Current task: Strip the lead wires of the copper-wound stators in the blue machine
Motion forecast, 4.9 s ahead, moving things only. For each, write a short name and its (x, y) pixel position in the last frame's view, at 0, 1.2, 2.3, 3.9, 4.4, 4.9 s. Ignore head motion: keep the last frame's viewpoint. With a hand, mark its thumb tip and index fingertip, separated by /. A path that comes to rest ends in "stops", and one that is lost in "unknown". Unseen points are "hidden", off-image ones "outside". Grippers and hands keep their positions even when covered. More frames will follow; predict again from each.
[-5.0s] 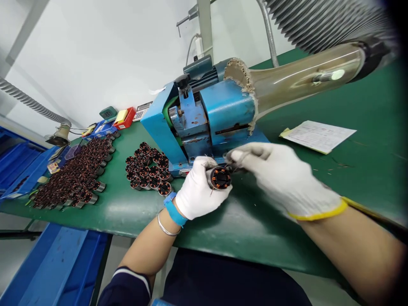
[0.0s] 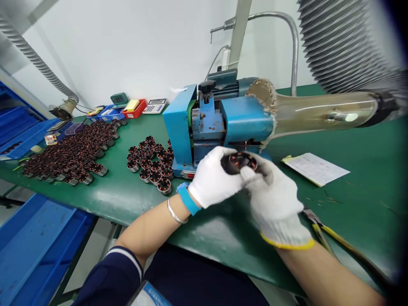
copper-wound stator: (240, 163) (219, 176) (214, 172) (226, 172) (236, 161) (240, 160)
left hand: (258, 173)/(235, 154) (234, 195)/(225, 167) (220, 183)/(216, 162) (240, 180)/(221, 160) (246, 162)/(234, 150) (246, 159)/(237, 149)
right hand: (237, 164)/(240, 154) (249, 164)/(240, 157) (233, 171)/(235, 152) (238, 163)/(237, 156) (244, 157)/(237, 148) (247, 155)/(239, 147)

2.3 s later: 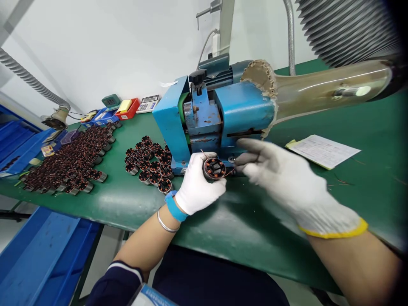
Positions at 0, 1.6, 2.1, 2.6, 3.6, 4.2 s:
copper-wound stator: (214, 169) (227, 168) (236, 154) (240, 153) (222, 176) (233, 153)
left hand: (222, 180)/(216, 158) (243, 174)/(221, 154) (248, 154)/(234, 142) (247, 151)/(237, 142) (240, 179)/(219, 161) (246, 158)/(228, 143)
right hand: (235, 166)/(235, 145) (239, 157)/(238, 149) (244, 150)/(237, 141) (248, 147)/(238, 139) (246, 155)/(236, 155) (238, 144)/(234, 141)

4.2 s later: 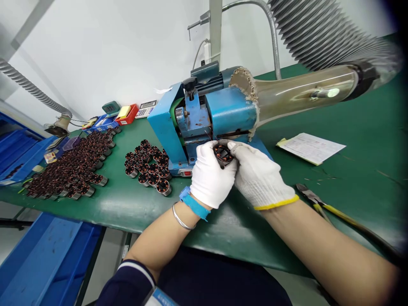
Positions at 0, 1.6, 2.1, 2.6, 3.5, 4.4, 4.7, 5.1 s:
copper-wound stator: (223, 154) (200, 185) (109, 183) stops
copper-wound stator: (131, 171) (131, 171) (131, 171) (129, 184) (214, 166) (229, 143) (226, 150) (204, 167)
left hand: (236, 158)/(219, 144) (218, 197)/(199, 175) (125, 198)/(106, 185) (136, 182)/(134, 184) (233, 172)/(210, 154) (238, 146)/(222, 142) (243, 155)/(221, 146) (220, 171)/(209, 157)
right hand: (227, 145)/(224, 143) (213, 170)/(204, 175) unknown

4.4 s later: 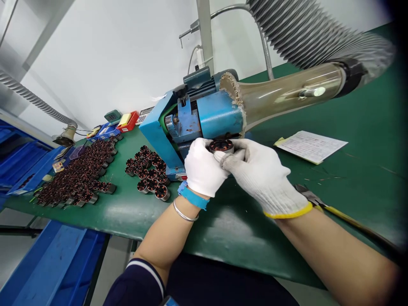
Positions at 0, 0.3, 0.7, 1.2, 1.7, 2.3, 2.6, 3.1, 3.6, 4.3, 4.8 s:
copper-wound stator: (221, 148) (219, 154) (196, 172) (196, 174) (190, 172) (194, 173) (209, 179) (213, 160) (223, 151) (199, 175) (205, 179)
left hand: (231, 150)/(214, 147) (236, 159)/(213, 151) (210, 177)/(202, 162) (208, 184)/(203, 161) (203, 177)/(193, 158) (212, 177)/(193, 161) (226, 184)/(206, 170) (226, 162)/(203, 154) (225, 154)/(213, 146) (216, 193)/(204, 164) (221, 197)/(211, 170)
right hand: (216, 155)/(217, 149) (216, 164)/(218, 152) (203, 189)/(203, 165) (208, 183)/(208, 153) (206, 180)/(207, 153) (205, 174)/(205, 162) (236, 152)/(230, 159) (202, 168)/(207, 151) (214, 155)/(216, 141) (207, 193)/(204, 159) (232, 166)/(234, 144)

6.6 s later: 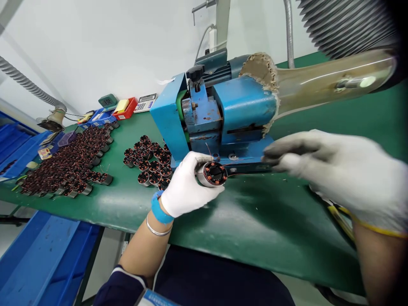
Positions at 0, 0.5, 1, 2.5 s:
copper-wound stator: (213, 174) (216, 174) (228, 165) (234, 162)
left hand: (223, 186)/(213, 162) (226, 178)/(210, 162) (256, 173)/(230, 152) (250, 173)/(236, 148)
right hand: (262, 159)/(260, 154) (238, 164)/(238, 162) (233, 162)/(231, 148) (236, 160)/(236, 146)

